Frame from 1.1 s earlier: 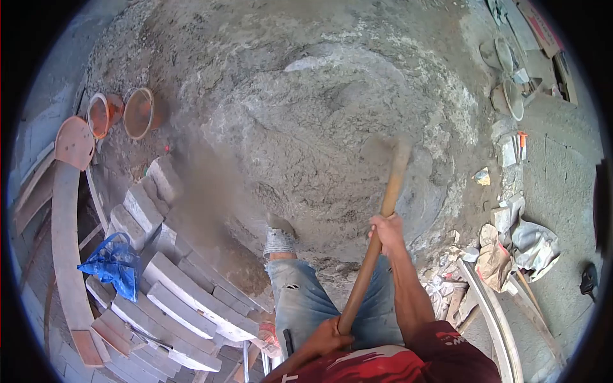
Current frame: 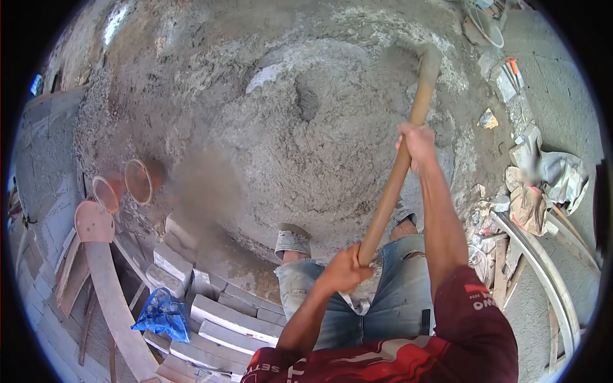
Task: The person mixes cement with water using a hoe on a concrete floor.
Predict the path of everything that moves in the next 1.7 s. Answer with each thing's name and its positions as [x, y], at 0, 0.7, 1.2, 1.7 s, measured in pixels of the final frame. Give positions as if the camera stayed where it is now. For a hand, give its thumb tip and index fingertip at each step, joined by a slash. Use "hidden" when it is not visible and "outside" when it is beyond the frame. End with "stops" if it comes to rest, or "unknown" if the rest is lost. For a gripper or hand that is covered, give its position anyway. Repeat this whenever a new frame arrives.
wooden-handled hoe: [405, 153] [303, 211] [295, 204] [410, 194]
left hand: [372, 274]/[364, 259] [301, 332]/[294, 321] [311, 292]/[305, 286] [375, 307]/[366, 293]
right hand: [397, 129]/[400, 134] [292, 202]/[296, 207] [288, 173]/[291, 174] [402, 175]/[404, 178]

